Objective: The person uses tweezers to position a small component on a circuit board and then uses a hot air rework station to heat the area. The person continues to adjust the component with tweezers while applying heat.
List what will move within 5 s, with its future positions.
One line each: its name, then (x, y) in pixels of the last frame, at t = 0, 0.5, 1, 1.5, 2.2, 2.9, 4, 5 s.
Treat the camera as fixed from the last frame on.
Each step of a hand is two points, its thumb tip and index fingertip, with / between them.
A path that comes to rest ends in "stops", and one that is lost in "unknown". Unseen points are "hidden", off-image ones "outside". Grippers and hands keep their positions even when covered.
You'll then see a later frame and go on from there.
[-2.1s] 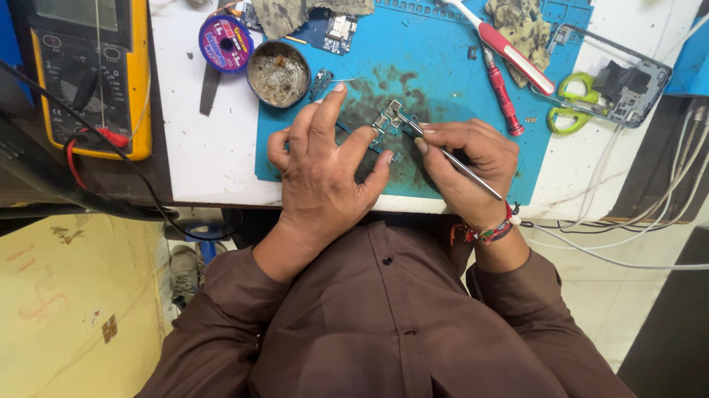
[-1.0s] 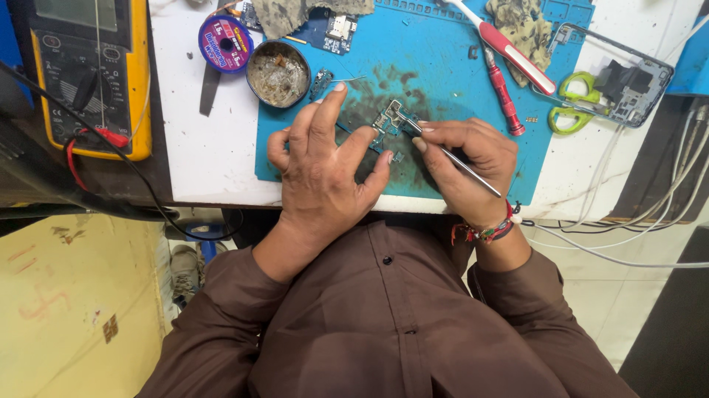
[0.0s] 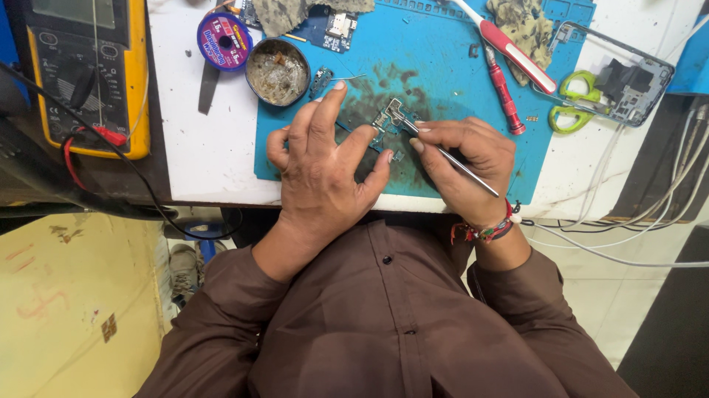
metal tweezers: (445, 154) (445, 155) (449, 154) (449, 154) (458, 162) (495, 152) (456, 172) (486, 152)
left hand: (387, 156)/(368, 134) (387, 156)/(368, 134) (387, 156)/(368, 133) (387, 155)/(368, 134) (387, 158)/(369, 136) (381, 159)/(370, 157) (382, 161)/(375, 152) (400, 160)/(378, 113)
right hand: (417, 143)/(424, 135) (417, 145)/(424, 136) (422, 141)/(427, 134) (422, 139)/(429, 134) (427, 144)/(434, 141) (494, 132)/(487, 123) (421, 170)/(422, 157) (459, 136)/(465, 129)

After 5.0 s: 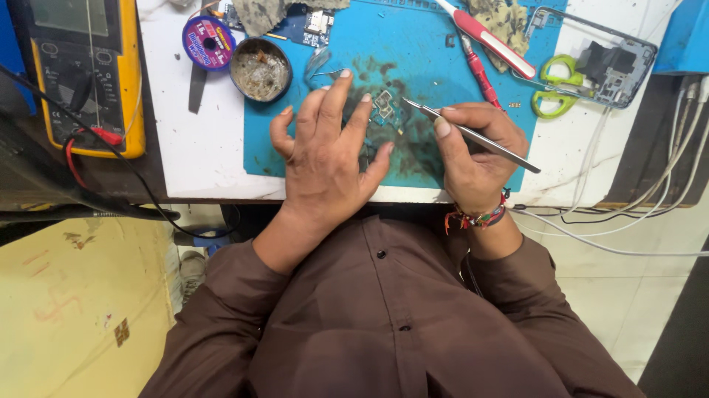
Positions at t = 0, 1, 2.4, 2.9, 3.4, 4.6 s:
metal tweezers: (471, 135) (446, 132) (447, 135) (446, 132) (446, 132) (452, 132)
left hand: (388, 147)/(365, 101) (384, 136)/(366, 93) (383, 137)/(358, 80) (382, 136)/(348, 70) stops
right hand: (444, 121)/(449, 114) (411, 119)/(418, 111) (412, 124)/(416, 115) (413, 120)/(418, 109) (414, 122)/(416, 111) (417, 118)/(422, 108)

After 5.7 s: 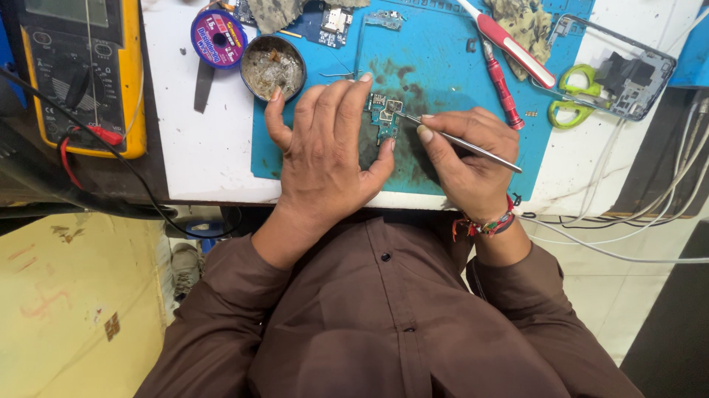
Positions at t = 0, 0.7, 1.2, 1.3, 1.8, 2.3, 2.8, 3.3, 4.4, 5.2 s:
metal tweezers: (458, 142) (463, 149) (470, 138) (467, 145) (460, 151) (458, 152) (472, 148) (471, 140) (455, 137) (459, 136)
left hand: (391, 143)/(363, 78) (387, 136)/(385, 117) (382, 133)/(376, 123) (380, 134)/(378, 125) (387, 138)/(375, 129) (381, 139)/(375, 131) (400, 146)/(377, 106) (391, 141)/(371, 81) (386, 135)/(360, 77) (388, 134)/(360, 75)
right hand: (424, 129)/(427, 118) (427, 142)/(431, 134) (438, 129)/(450, 112) (433, 141)/(439, 125) (421, 147)/(428, 132) (421, 150)/(428, 135) (434, 136)/(439, 129) (439, 125)/(446, 120) (419, 124)/(424, 116) (422, 122)/(428, 113)

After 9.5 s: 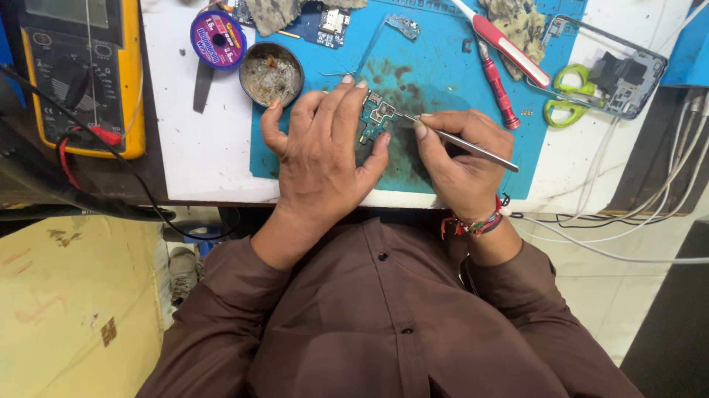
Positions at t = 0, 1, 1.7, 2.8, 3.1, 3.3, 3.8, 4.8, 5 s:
metal tweezers: (456, 142) (450, 142) (455, 144) (464, 145) (458, 152) (484, 144) (454, 138) stops
left hand: (385, 137)/(359, 86) (385, 137)/(360, 87) (386, 137)/(360, 84) (387, 140)/(360, 84) (383, 140)/(382, 129) (382, 145)/(373, 135) (394, 148)/(378, 146) stops
right hand: (423, 124)/(428, 117) (418, 127)/(423, 118) (420, 127)/(426, 122) (428, 128)/(432, 121) (420, 151)/(425, 142) (459, 134)/(459, 130) (426, 124)/(431, 111) stops

